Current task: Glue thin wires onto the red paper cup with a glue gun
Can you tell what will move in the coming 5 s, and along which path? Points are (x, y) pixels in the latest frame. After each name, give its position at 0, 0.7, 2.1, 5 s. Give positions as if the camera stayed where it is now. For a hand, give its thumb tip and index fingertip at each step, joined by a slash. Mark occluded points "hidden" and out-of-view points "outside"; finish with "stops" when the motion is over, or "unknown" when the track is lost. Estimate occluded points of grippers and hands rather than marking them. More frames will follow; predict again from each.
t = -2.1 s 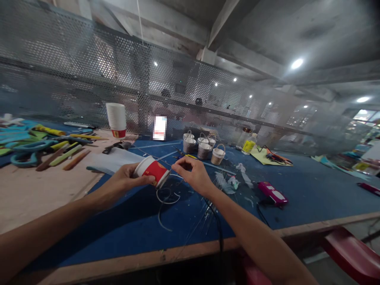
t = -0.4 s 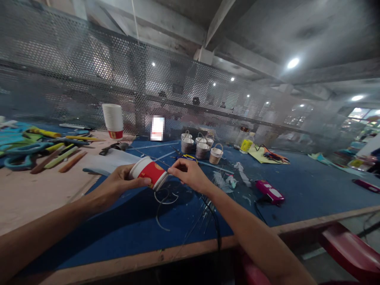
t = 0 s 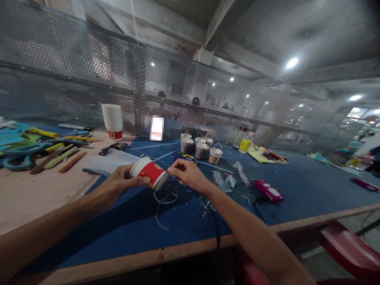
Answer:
red and white paper cup: (149, 173) (147, 167) (144, 164) (141, 162)
left hand: (151, 180)/(156, 171) (150, 171)/(153, 165) (147, 165)/(148, 164) (146, 166)/(145, 167)
right hand: (166, 170)/(172, 173) (170, 165)/(168, 167) (206, 163)/(206, 164) unknown

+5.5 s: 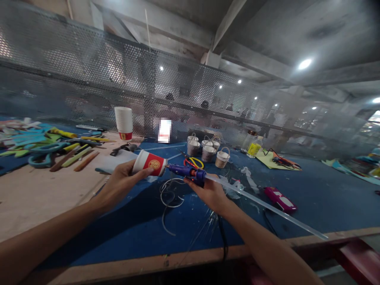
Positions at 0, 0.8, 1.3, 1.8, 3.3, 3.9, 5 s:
blue hot glue gun: (189, 173) (189, 172) (190, 172) (191, 171) (186, 178) (189, 175) (196, 160)
right hand: (186, 181)/(187, 176) (186, 180)/(190, 176) (187, 179)/(191, 176) (187, 178)/(191, 175) (185, 185)/(189, 184) (186, 182)/(189, 180) (194, 161)/(199, 170)

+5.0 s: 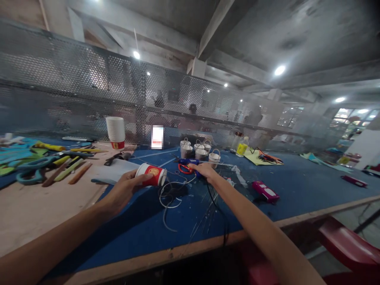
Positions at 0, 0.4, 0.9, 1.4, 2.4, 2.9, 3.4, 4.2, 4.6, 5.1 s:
left hand: (154, 174)/(155, 174) (155, 174)/(155, 174) (153, 171)/(153, 171) (158, 179)/(159, 178) (158, 180)/(159, 179) (158, 182)/(158, 180) (156, 184)/(158, 179) (156, 181)/(156, 178) (155, 177)/(155, 175) (155, 176)/(156, 176)
right hand: (188, 165)/(193, 172) (191, 165)/(197, 168) (164, 183)/(166, 179) (172, 170)/(173, 172) (172, 172)/(174, 174) (171, 174)/(174, 175) (171, 175)/(174, 176) (170, 176)/(173, 177) (171, 173)/(170, 177) (170, 179)/(167, 175)

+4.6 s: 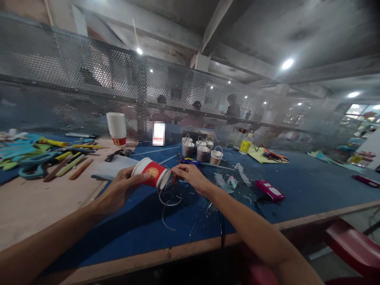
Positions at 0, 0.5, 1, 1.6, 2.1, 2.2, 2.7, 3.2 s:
red and white paper cup: (151, 173) (151, 172) (153, 177) (147, 168) (145, 165) (145, 166) stops
right hand: (171, 169)/(170, 174) (169, 176)/(167, 172) (171, 175)/(168, 173) (172, 170)/(168, 174) (200, 160)/(200, 163) (199, 164)/(202, 168) (197, 167)/(201, 175) (199, 167)/(201, 170)

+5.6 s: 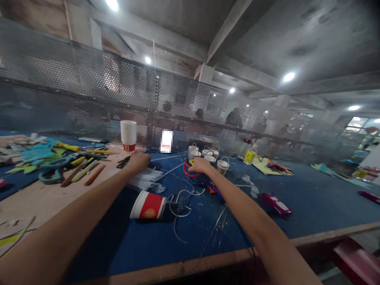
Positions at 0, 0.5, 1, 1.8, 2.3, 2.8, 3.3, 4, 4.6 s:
red and white paper cup: (148, 206) (148, 206) (148, 206) (148, 206) (148, 206) (148, 206) (148, 206) (151, 235) (134, 214)
red and yellow scissors: (189, 167) (174, 162) (159, 174) (157, 171) (154, 172) (151, 168) (166, 164) (173, 170) (181, 172)
right hand: (190, 170)/(192, 167) (167, 162)/(167, 164) (151, 174)/(151, 178) (150, 170)/(151, 172) (148, 172)/(151, 173) (142, 166)/(148, 168) (158, 166)/(164, 169) (172, 170)/(174, 165) (154, 210)/(143, 182)

